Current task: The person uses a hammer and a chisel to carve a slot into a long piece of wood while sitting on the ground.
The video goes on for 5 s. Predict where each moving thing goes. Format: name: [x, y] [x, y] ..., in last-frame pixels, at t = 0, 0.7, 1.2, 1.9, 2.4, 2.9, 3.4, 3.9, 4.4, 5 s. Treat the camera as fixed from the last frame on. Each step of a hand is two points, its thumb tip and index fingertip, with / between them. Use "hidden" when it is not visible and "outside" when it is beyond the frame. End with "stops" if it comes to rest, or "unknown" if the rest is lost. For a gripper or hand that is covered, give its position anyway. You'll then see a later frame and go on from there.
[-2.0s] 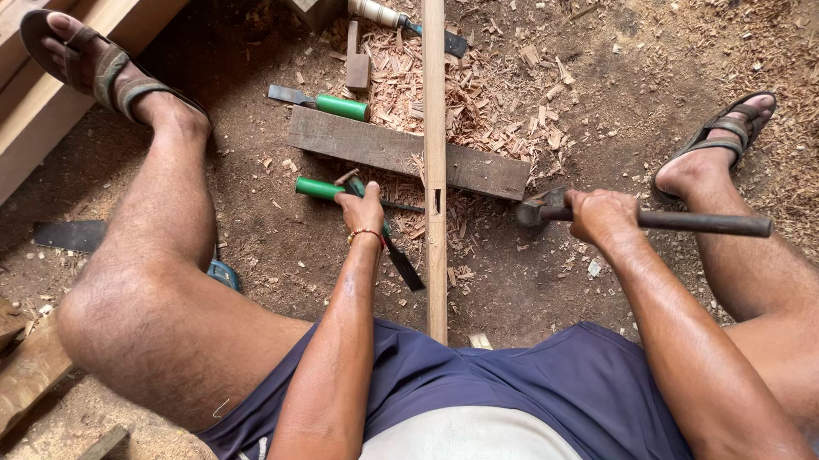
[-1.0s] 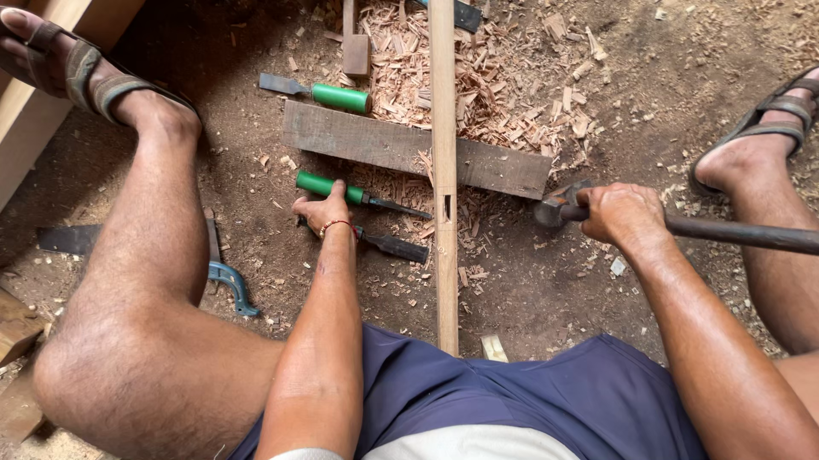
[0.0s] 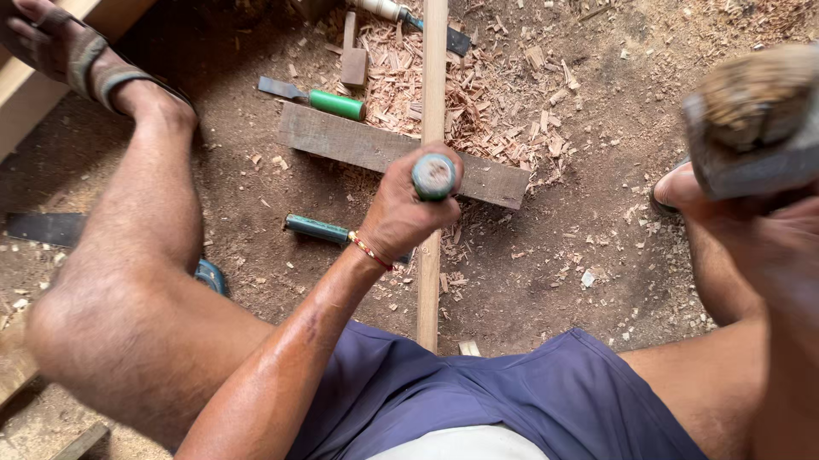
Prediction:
long-handled adze hammer: [755, 147] [673, 192] [657, 195] [638, 208] [611, 218] [536, 241] [507, 244] [553, 259] [597, 200] [615, 195]
narrow green-handled chisel: [434, 176] [376, 186] [383, 194] [392, 206] [390, 208] hidden hidden hidden [451, 129] [413, 173]
left hand: [458, 204]/[459, 183] [411, 207]/[407, 187] [416, 212]/[410, 193] [420, 224]/[420, 208] [420, 226]/[417, 215] [462, 226]/[456, 211] [475, 234]/[470, 214] [473, 243]/[473, 220] [494, 152]/[480, 140] [452, 198]/[439, 184]
right hand: [654, 167]/[665, 155] [603, 202]/[619, 194] [573, 216]/[586, 205] [550, 242]/[558, 214] [524, 239]/[523, 217] [511, 223]/[513, 203] [503, 226]/[508, 225] [510, 235]/[519, 228] [537, 183]/[548, 187] [542, 178]/[553, 181]

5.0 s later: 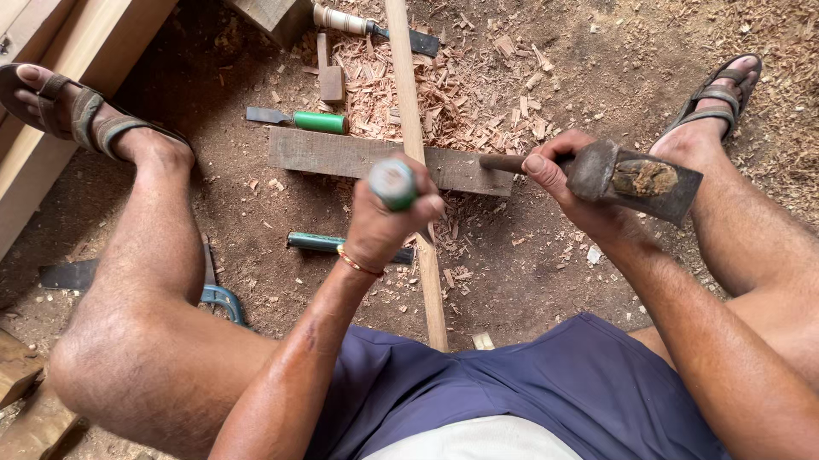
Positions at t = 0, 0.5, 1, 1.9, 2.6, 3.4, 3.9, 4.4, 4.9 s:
long-handled adze hammer: [601, 174] [598, 171] [591, 181] [501, 235] [511, 229] [548, 333] outside [700, 261] [773, 223]
narrow green-handled chisel: [394, 187] [400, 208] [370, 184] [382, 183] [400, 108] [318, 214] [320, 194] stops
left hand: [437, 203]/[423, 192] [439, 209]/[425, 201] [422, 178]/[400, 172] [428, 193]/[426, 176] [434, 89]/[411, 81] [279, 195]/[278, 213] [438, 218]/[418, 181] [154, 185]/[127, 164] [262, 380]/[259, 377]
right hand: [526, 168]/[538, 169] [530, 159]/[540, 162] [528, 162]/[541, 165] [531, 170]/[542, 169] [520, 179]/[533, 181] [526, 173]/[537, 175] [570, 197]/[571, 191] [625, 152]/[623, 152] [558, 60]/[542, 52]

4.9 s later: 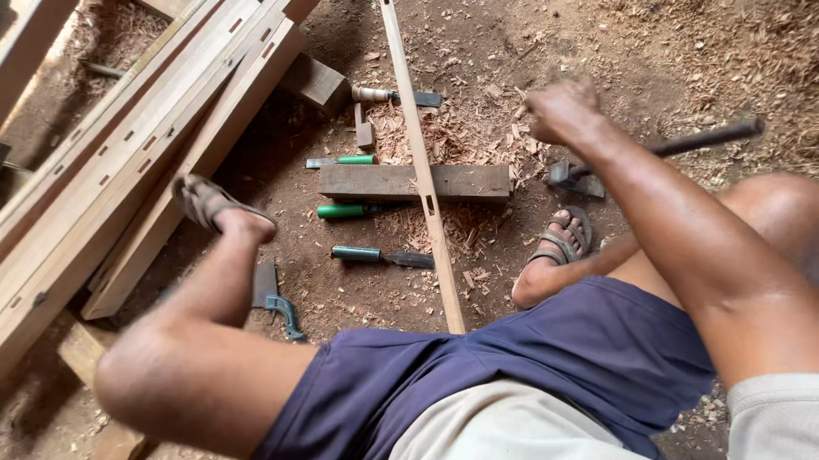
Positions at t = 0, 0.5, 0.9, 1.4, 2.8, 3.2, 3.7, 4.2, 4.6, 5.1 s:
long-handled adze hammer: [653, 152] [653, 152] [653, 152] [653, 152] [653, 152] [679, 232] [704, 209] [758, 199] [618, 221] [539, 170]
narrow green-handled chisel: [356, 210] [356, 210] [356, 210] [356, 210] [356, 210] [356, 210] [356, 210] [356, 210] [356, 210] [379, 246]
long slotted wood strip: [420, 166] [420, 166] [420, 166] [430, 161] [435, 218] [461, 217] stops
left hand: [317, 411]/[314, 411] [400, 358]/[394, 358] [413, 343]/[405, 347] [409, 352]/[401, 362] [400, 333]/[391, 348] [393, 356]/[383, 373] [374, 358]/[371, 374] [148, 241]/[212, 247] [390, 230]/[382, 234] [374, 247]/[373, 259]
right hand: [553, 123]/[542, 120] [525, 178]/[522, 154] [497, 261]/[496, 272] [491, 274]/[480, 276] [443, 284]/[465, 272] [621, 247]/[639, 229] [626, 200]/[653, 202] [766, 140]/[756, 156] [578, 232]/[582, 228] [530, 213]/[536, 211]

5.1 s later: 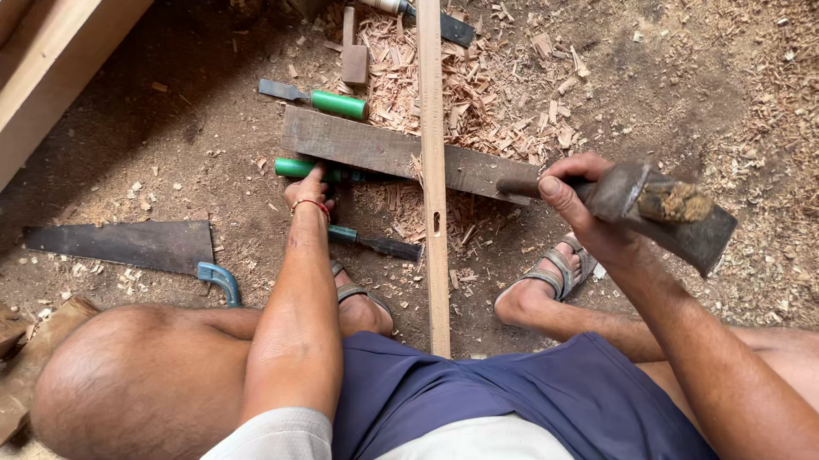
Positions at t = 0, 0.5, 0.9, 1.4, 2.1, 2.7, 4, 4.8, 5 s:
long-handled adze hammer: [627, 198] [664, 244] [693, 282] [643, 259] [622, 252] [624, 253] [630, 258] [747, 315] [568, 334]
narrow green-handled chisel: [328, 172] [344, 147] [466, 234] [449, 224] [446, 227] [450, 227] [456, 226] [464, 242] [465, 248]
left hand: [320, 163]/[318, 177] [376, 150]/[354, 130] [490, 246]/[483, 228] [484, 236]/[469, 223] [483, 235]/[473, 222] [483, 239]/[472, 224] [482, 238]/[476, 223] [493, 251]/[482, 231] [495, 257]/[491, 244]
right hand: [542, 187]/[548, 183] [550, 194]/[554, 187] [560, 197]/[562, 189] [548, 201]/[554, 193] [546, 199]/[550, 191] [544, 200]/[548, 190] [542, 199]/[546, 193] [600, 231]/[618, 212] [538, 231]/[551, 226]

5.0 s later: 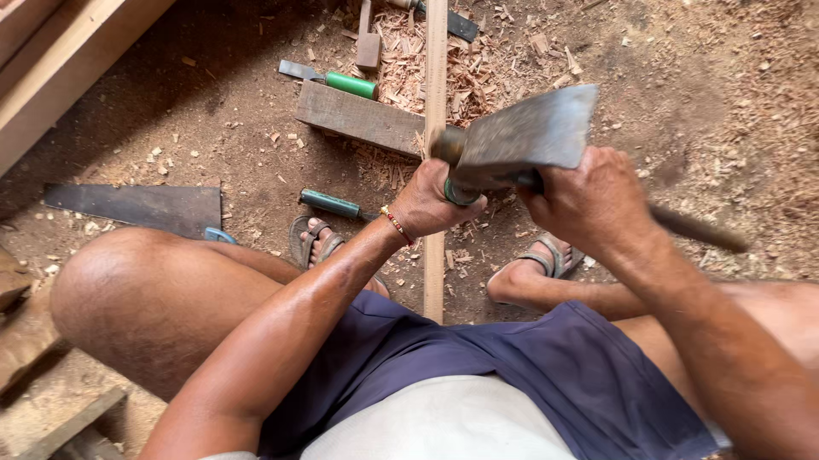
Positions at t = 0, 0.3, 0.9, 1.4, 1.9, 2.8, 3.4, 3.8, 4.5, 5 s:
long-handled adze hammer: [537, 143] [748, 207] [519, 210] [592, 201] [627, 143] [617, 153] [529, 175] [572, 216] [681, 196] [604, 240]
narrow green-handled chisel: [458, 192] [469, 196] [447, 206] [456, 149] [448, 161] [452, 171] [441, 201] [448, 200] [461, 200] [464, 175]
left hand: [485, 208]/[481, 198] [486, 217]/[483, 187] [469, 229]/[468, 200] [497, 176]/[477, 154] [475, 181]/[465, 161] [476, 194]/[472, 169] [475, 208]/[477, 181] [478, 214]/[472, 191] [482, 216]/[476, 195] [486, 196]/[477, 177]
right hand: [524, 172]/[536, 166] [552, 202]/[558, 192] [521, 192]/[523, 179] [528, 179]/[548, 177] [559, 128]/[578, 136] [549, 144]/[570, 144] [515, 192]/[521, 184] [509, 194]/[514, 182] [502, 203]/[506, 187] [516, 206]/[539, 193]

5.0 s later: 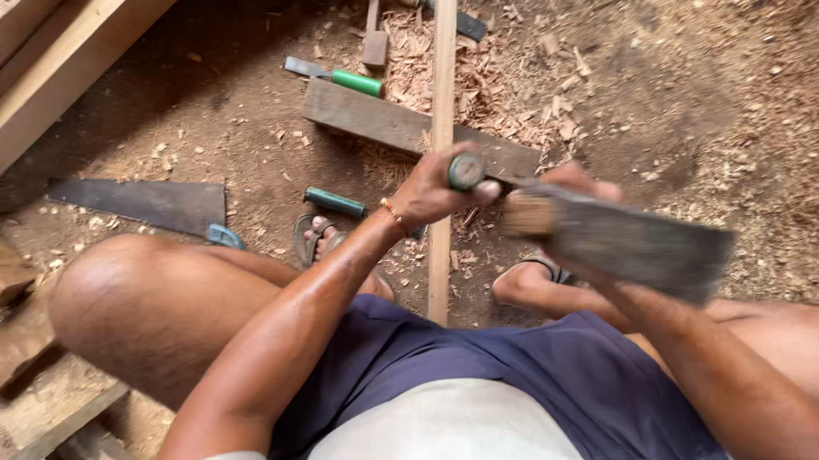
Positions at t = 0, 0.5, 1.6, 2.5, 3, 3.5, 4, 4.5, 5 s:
long-handled adze hammer: [608, 240] [627, 138] [629, 138] [627, 146] [595, 165] [549, 198] [549, 203] [593, 156] [562, 159]
narrow green-handled chisel: [466, 172] [446, 149] [455, 155] [448, 161] [448, 173] [451, 178] [454, 182] [457, 187] [450, 197]
left hand: [488, 195]/[479, 175] [488, 167]/[475, 150] [487, 166]/[471, 151] [479, 179]/[467, 161] [481, 189]/[468, 169] [483, 207]/[480, 174] [472, 217]/[486, 184] [463, 217]/[469, 200] [465, 217]/[476, 195]
right hand: [519, 205]/[542, 192] [553, 137]/[577, 130] [553, 136]/[579, 128] [550, 139]/[573, 135] [523, 157]/[546, 156] [522, 205]/[540, 198] [520, 204]/[530, 191] [520, 188]/[525, 169] [528, 191]/[538, 175]

